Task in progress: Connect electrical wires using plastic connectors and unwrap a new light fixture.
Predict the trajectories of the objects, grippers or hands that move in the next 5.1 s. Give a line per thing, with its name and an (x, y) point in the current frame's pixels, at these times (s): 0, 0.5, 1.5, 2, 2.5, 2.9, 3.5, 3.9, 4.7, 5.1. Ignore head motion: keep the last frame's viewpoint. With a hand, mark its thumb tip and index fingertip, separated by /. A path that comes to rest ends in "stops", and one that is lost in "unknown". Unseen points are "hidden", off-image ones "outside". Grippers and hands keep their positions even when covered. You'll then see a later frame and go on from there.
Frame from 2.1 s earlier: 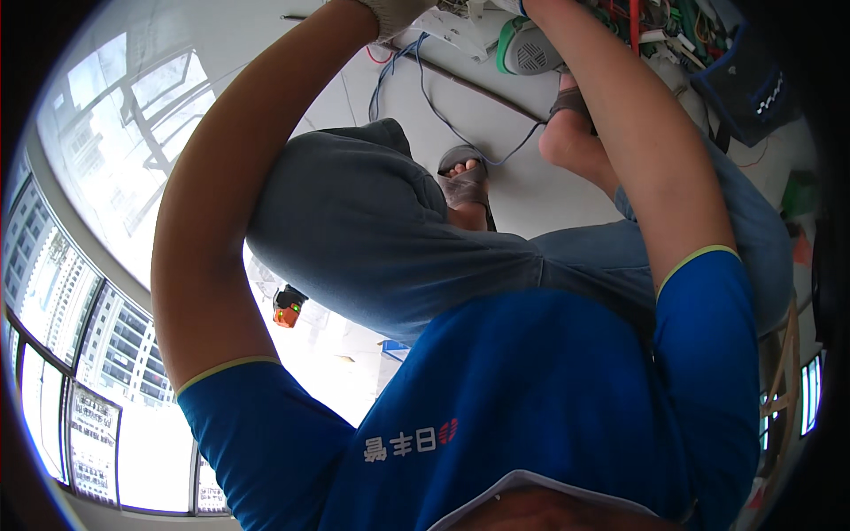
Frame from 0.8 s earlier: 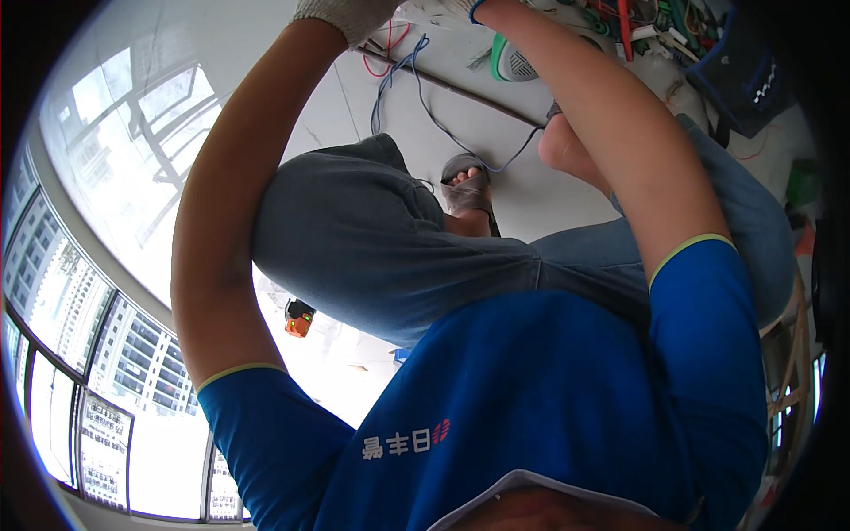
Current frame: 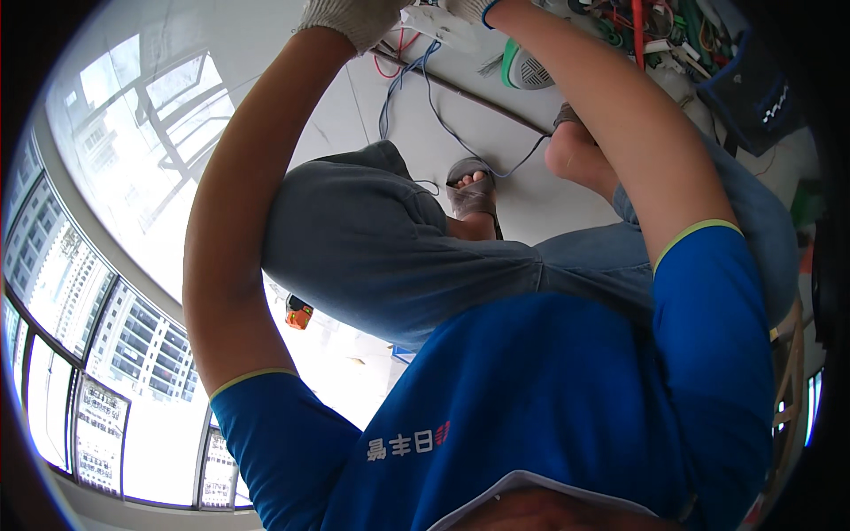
small plastic bag of screws: (438, 23) (413, 29) stops
left hand: (400, 5)/(387, 9) outside unknown

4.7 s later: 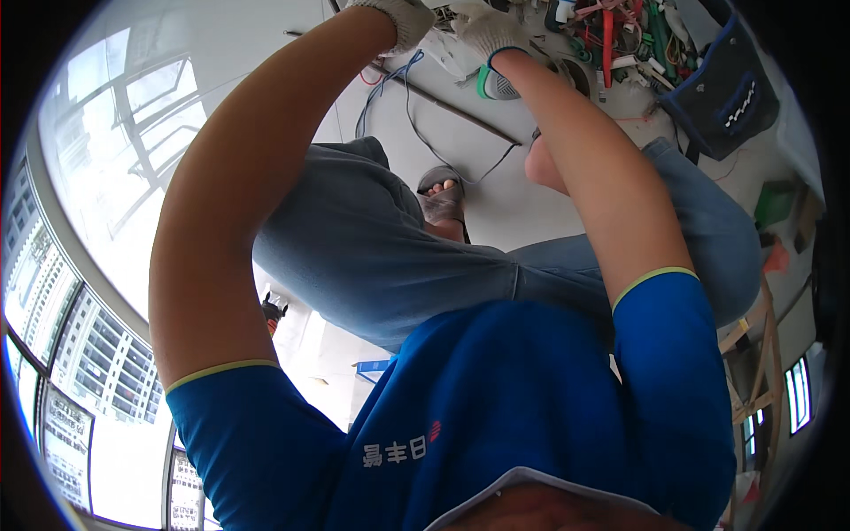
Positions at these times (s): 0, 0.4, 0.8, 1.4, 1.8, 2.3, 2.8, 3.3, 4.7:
small plastic bag of screws: (449, 40) (449, 40) (449, 40) (449, 40) (449, 40) (407, 45) (387, 44) (383, 42) (425, 31)
left hand: (373, 40)/(380, 37) (363, 43)/(359, 38) (368, 40)/(372, 31) outside (374, 8)/outside (388, 13)/(365, 23) (381, 18)/(353, 31) outside/(367, 15) outside
right hand: (433, 28)/(431, 21) (402, 16)/(405, 14) (415, 16)/(407, 13) outside (417, 24)/(415, 24) (421, 17)/(423, 16) (425, 16)/(427, 15) (408, 20)/(399, 7) (447, 16)/(451, 18)

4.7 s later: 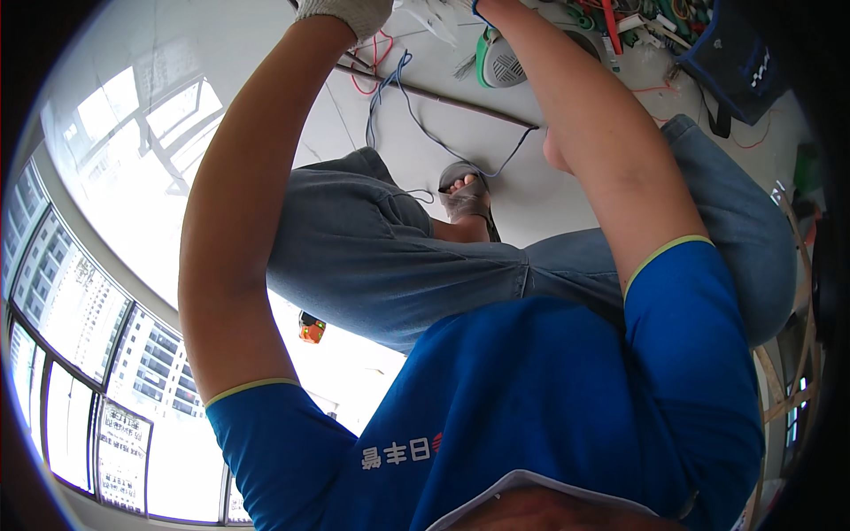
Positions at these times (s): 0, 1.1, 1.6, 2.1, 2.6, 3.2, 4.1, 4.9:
green plastic connectors: hidden hidden hidden hidden hidden (330, 3) outside (339, 7)
small plastic bag of screws: (430, 16) (417, 18) (423, 19) (440, 14) (424, 23) outside stops
left hand: outside outside/(366, 12) (371, 13)/(376, 7) (385, 17)/outside (381, 20)/outside outside outside outside
right hand: outside (435, 6)/(438, 9) outside (462, 3)/(478, 2) outside/(456, 0) outside outside outside

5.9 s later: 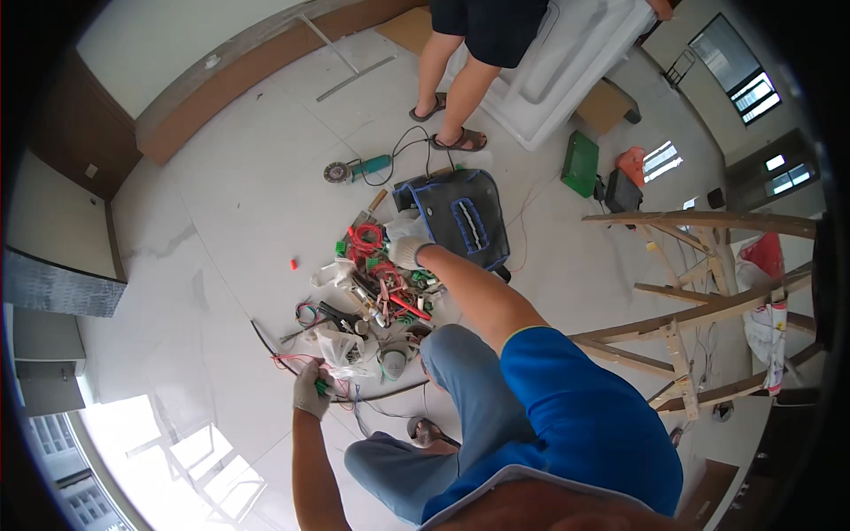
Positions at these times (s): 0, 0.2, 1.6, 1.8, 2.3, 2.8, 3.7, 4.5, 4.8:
green plastic connectors: (321, 388) (342, 443) (426, 460) (464, 379) (563, 171) (591, 77) hidden outside hidden
white light fixture in plastic wrap: (564, 64) (564, 64) (564, 64) (564, 64) (564, 64) (564, 64) outside (531, 8) (527, 0)
left hand: (304, 365)/(311, 364) (332, 417)/(340, 415) (440, 410)/(445, 405) (459, 337)/(467, 336) (571, 149)/(573, 156) (597, 70)/(597, 78) (614, 42)/(604, 37) outside outside
right hand: (388, 270)/(388, 268) (471, 292)/(474, 291) (633, 419)/(625, 417) (622, 417)/(613, 416) (610, 391)/(603, 389) (648, 256)/(639, 256) (643, 10)/(621, 3) (646, 4)/(645, 8) (649, 9)/(649, 15)

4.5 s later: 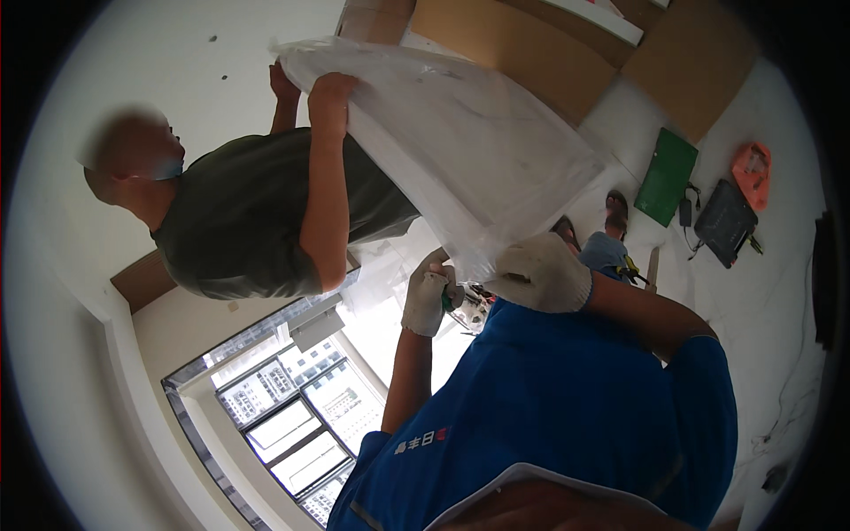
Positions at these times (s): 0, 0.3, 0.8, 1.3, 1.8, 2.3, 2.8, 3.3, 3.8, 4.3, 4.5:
green plastic connectors: (448, 301) hidden hidden hidden hidden hidden (311, 65) hidden hidden hidden hidden
white light fixture in plastic wrap: (465, 146) (451, 137) (464, 107) (436, 107) (453, 98) (428, 82) (435, 75) (493, 112) (454, 109) (461, 157) (465, 150)
left hand: (438, 255)/(459, 260) (456, 238)/(468, 237) (447, 201)/(460, 191) (390, 70)/(404, 53) (394, 106)/(407, 62) (398, 102)/(403, 55) (391, 106)/(404, 60) (389, 103)/(405, 74) (434, 246)/(430, 193) (450, 262)/(454, 258) (443, 260)/(444, 257)
right hand: (494, 285)/(506, 276) (516, 278)/(532, 273) (561, 220)/(564, 232) (608, 236)/(601, 251) (620, 268)/(612, 276) (613, 263)/(603, 270) (599, 265)/(589, 279) (588, 267)/(578, 281) (543, 243)/(549, 230) (617, 237)/(612, 229) (582, 218)/(553, 232)

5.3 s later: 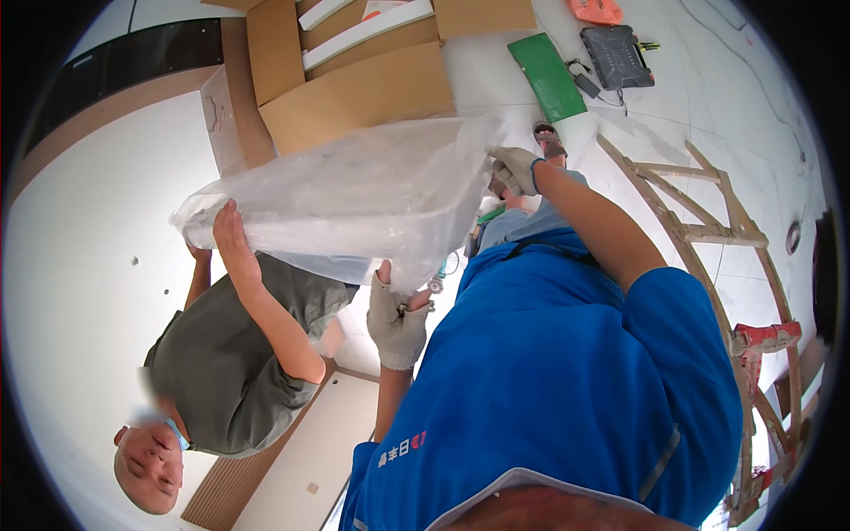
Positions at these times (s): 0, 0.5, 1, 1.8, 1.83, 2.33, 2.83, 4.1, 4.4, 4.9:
white light fixture in plastic wrap: (359, 199) (369, 196) (382, 182) (389, 168) (390, 169) (395, 155) (389, 176) (360, 189) (354, 202) (355, 202)
left hand: (426, 294)/(388, 264) (378, 283)/(358, 247) (307, 229)/(284, 199) (293, 251)/(270, 235) (293, 247)/(272, 232) (295, 233)/(278, 221) (357, 238)/(339, 236) (339, 347)/(347, 327) (390, 310)/(381, 306) (383, 300)/(382, 286)
right hand: (487, 148)/(497, 167) (504, 154)/(501, 153) (500, 142)/(509, 141) (489, 131)/(495, 135) (490, 133)/(496, 136) (488, 120)/(493, 124) (495, 136)/(513, 143) (477, 146)/(490, 161) (481, 164)/(489, 175) (491, 167)/(501, 170)

